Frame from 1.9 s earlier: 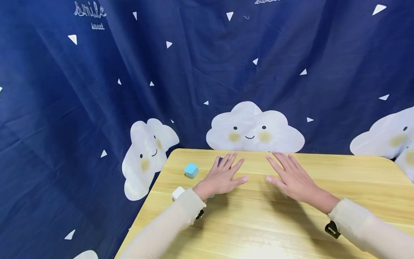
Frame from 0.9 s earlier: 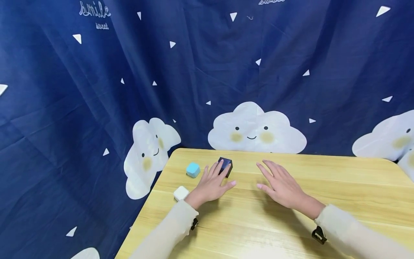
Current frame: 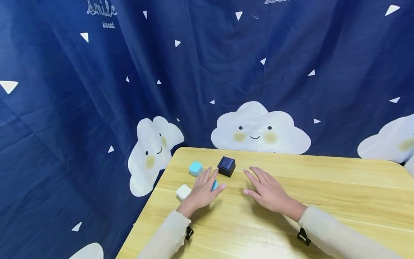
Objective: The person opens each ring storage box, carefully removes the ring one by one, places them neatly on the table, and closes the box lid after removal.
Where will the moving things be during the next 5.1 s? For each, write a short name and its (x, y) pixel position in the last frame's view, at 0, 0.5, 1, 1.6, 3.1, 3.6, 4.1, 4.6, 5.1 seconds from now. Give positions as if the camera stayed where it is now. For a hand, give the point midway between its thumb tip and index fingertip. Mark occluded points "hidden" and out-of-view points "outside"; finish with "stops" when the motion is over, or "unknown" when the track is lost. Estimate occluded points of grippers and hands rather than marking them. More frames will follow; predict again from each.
light blue ring box: (214, 186) (214, 186) (214, 186) (214, 186) (212, 189) (211, 190) (211, 192) (211, 198) (209, 200)
left hand: (219, 178) (214, 179) (211, 180) (209, 180) (209, 186) (209, 187) (209, 190) (209, 194) (209, 197)
right hand: (244, 181) (238, 183) (229, 184) (220, 184) (213, 186) (213, 188) (214, 191) (214, 195) (213, 199)

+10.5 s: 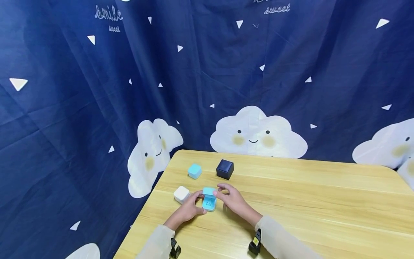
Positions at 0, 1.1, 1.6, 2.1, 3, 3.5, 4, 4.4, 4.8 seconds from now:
right hand: (214, 190) (208, 203) stops

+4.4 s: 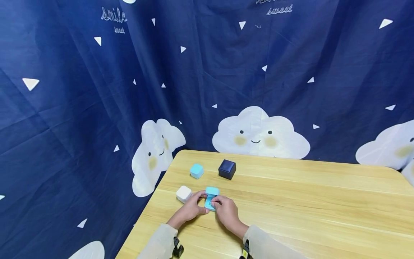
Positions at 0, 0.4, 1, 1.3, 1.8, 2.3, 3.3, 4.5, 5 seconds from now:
small metal ring: (212, 204) (212, 204) (212, 204) (212, 208) (209, 214) (207, 217) stops
right hand: (210, 204) (210, 203) (211, 204) (211, 209) (207, 216) (205, 219) (206, 219) (210, 195) (212, 187)

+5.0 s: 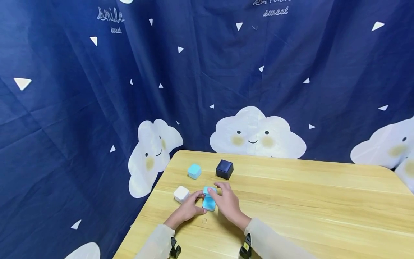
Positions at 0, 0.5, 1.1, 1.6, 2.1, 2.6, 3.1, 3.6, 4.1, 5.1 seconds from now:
left hand: (205, 203) (205, 202) (205, 203) (205, 202) (205, 202) (205, 203) (205, 203) (205, 203) (205, 202) (202, 190)
right hand: (210, 187) (211, 189) (211, 190) (211, 192) (210, 194) (208, 200) (207, 202) (208, 202) (208, 201) (212, 194)

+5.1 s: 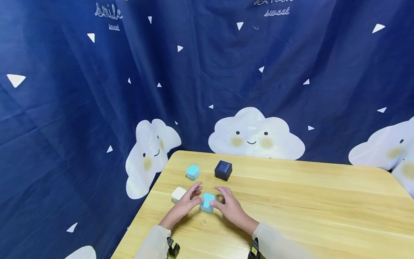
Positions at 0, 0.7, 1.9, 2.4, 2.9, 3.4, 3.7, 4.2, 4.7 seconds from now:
dark navy ring box: (223, 170) (223, 170) (223, 170) (224, 170) (224, 170) (224, 171) (226, 173) (230, 176) (237, 180)
left hand: (200, 191) (208, 176) (217, 166) (218, 167) (221, 168) (220, 170) (222, 173) (226, 175) (233, 179)
right hand: (211, 195) (221, 182) (230, 169) (228, 168) (228, 169) (228, 171) (229, 173) (234, 176) (240, 180)

